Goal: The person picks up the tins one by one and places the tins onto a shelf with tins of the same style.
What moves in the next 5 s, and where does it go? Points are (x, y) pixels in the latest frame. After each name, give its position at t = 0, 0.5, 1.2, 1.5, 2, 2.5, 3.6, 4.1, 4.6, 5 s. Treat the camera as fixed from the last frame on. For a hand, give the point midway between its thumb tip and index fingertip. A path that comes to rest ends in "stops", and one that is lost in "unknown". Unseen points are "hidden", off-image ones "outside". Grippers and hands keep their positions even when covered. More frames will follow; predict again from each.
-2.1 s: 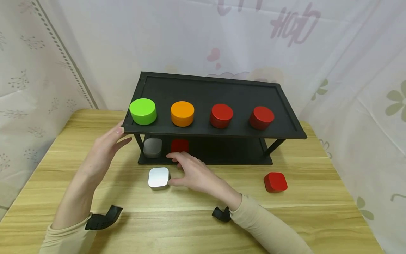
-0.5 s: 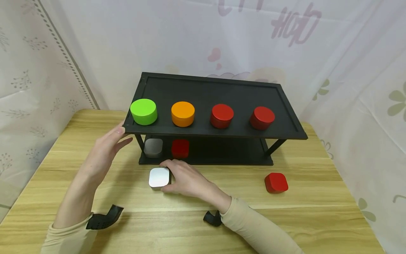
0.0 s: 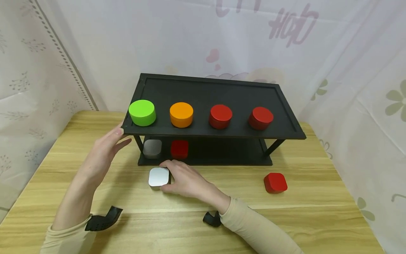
white square tin: (159, 178) (163, 176) (171, 173) (176, 172) (186, 167) (197, 162) (211, 155) (212, 153) stops
right hand: (155, 179) (159, 178) (167, 174) (171, 173) (182, 168) (193, 163) (207, 155) (209, 153) (209, 151) (209, 149)

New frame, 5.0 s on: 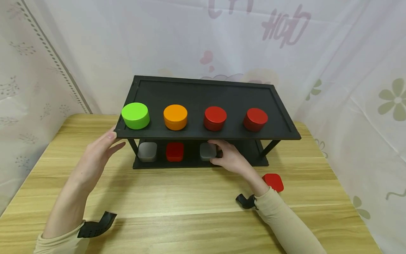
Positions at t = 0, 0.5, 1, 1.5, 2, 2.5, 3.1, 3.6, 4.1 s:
right hand: (205, 151) (206, 150) (207, 151) (206, 150) (208, 150) (213, 151) (222, 152) (235, 156) (244, 158)

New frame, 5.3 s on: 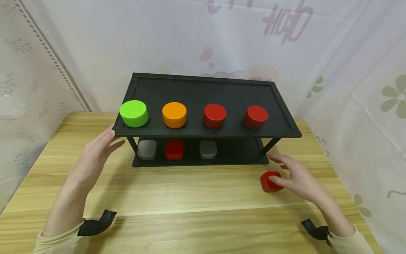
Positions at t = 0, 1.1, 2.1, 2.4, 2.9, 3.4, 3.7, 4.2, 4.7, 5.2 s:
red square tin: (271, 181) (271, 181) (271, 181) (270, 179) (267, 176) (263, 172) (261, 168) (258, 162) (253, 155) (250, 152)
right hand: (265, 168) (266, 182) (267, 182) (266, 179) (263, 176) (259, 172) (257, 169) (252, 162) (247, 155) (244, 151)

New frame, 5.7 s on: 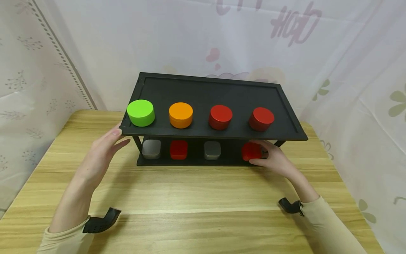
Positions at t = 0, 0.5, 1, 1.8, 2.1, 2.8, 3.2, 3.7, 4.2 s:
left hand: (121, 128) (121, 128) (122, 128) (122, 128) (121, 128) (121, 127) (120, 125) (120, 131) (122, 140)
right hand: (246, 151) (244, 151) (242, 151) (242, 151) (242, 151) (244, 150) (247, 151) (249, 156) (246, 163)

